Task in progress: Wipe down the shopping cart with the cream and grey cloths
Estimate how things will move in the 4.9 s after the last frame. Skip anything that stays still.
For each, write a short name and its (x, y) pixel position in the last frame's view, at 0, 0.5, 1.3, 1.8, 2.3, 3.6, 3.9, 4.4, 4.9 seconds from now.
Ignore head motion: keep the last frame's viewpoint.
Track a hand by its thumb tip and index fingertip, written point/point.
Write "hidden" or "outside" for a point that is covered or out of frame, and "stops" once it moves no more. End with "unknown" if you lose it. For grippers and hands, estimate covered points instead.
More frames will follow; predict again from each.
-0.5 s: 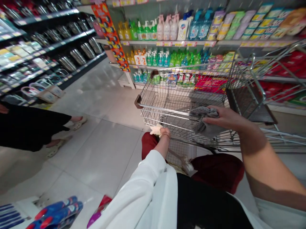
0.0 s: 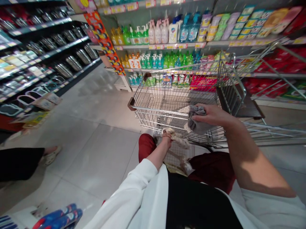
cream cloth: hidden (160, 130) (190, 99) (186, 104) (184, 103) (183, 101) stops
grey cloth: (192, 117) (194, 117) (195, 119) (183, 130) (198, 130) hidden (230, 143) outside (260, 142)
right hand: (193, 117)/(193, 113) (193, 117)/(192, 112) (196, 113)/(192, 109) (186, 132)/(184, 133) (213, 132)/(207, 124) unknown

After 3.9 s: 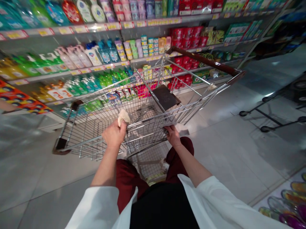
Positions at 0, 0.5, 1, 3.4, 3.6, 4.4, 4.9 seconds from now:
grey cloth: (176, 132) (202, 114) (188, 122) hidden (145, 147) (134, 141) (131, 151)
right hand: (168, 135)/(164, 128) (191, 116)/(193, 110) (192, 120)/(197, 117) unknown

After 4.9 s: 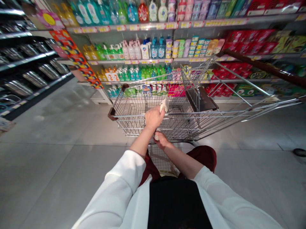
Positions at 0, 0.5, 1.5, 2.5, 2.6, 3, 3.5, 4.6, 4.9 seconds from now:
cream cloth: (164, 106) (164, 106) (163, 106) (163, 105) (163, 104) (160, 102) (159, 102) (121, 107) (143, 113)
grey cloth: (156, 137) (156, 136) (199, 113) (185, 112) (184, 111) (180, 109) (225, 106) (215, 108) (215, 110)
left hand: (164, 109)/(161, 111) (164, 108)/(161, 111) (163, 109)/(160, 111) (162, 108)/(160, 111) (162, 108)/(159, 110) (160, 105)/(156, 106) (159, 103)/(155, 106) (129, 107)/(126, 113) (143, 105)/(139, 112)
right hand: (154, 132)/(155, 132) (153, 133)/(154, 131) (206, 111)/(204, 109) (184, 114)/(187, 112) (182, 113)/(185, 111) (180, 111)/(178, 106) (220, 107)/(224, 107) (219, 101)/(219, 106) (220, 104)/(221, 108)

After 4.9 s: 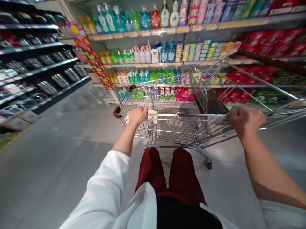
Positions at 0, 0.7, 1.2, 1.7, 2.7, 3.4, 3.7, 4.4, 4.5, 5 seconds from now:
cream cloth: (147, 115) (132, 117) (149, 113) (156, 115) (155, 116) (131, 114) (134, 116) (159, 116) (159, 116) (163, 120)
grey cloth: (228, 116) hidden hidden hidden hidden hidden hidden hidden hidden (177, 123)
left hand: (148, 106)/(144, 114) (138, 109)/(138, 114) (142, 113)/(142, 115) (157, 115)/(158, 114) (156, 113)/(155, 115) (129, 114)/(130, 117) (138, 113)/(139, 116) (168, 113)/(166, 115) (168, 113)/(166, 115) (168, 112)/(167, 112)
right hand: (234, 109)/(235, 114) (237, 112)/(236, 115) (236, 112)/(237, 118) (235, 112)/(236, 118) (235, 112)/(237, 118) (235, 113)/(238, 119) (235, 111)/(236, 117) (210, 112)/(208, 116) (206, 112)/(203, 115) (173, 110)/(172, 115)

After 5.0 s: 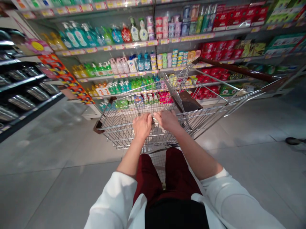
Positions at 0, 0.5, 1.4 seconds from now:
left hand: (151, 116)/(150, 116) (151, 119)/(149, 115) (153, 123)/(145, 112)
right hand: (154, 114)/(155, 118) (165, 119)/(161, 118) (159, 121)/(158, 112)

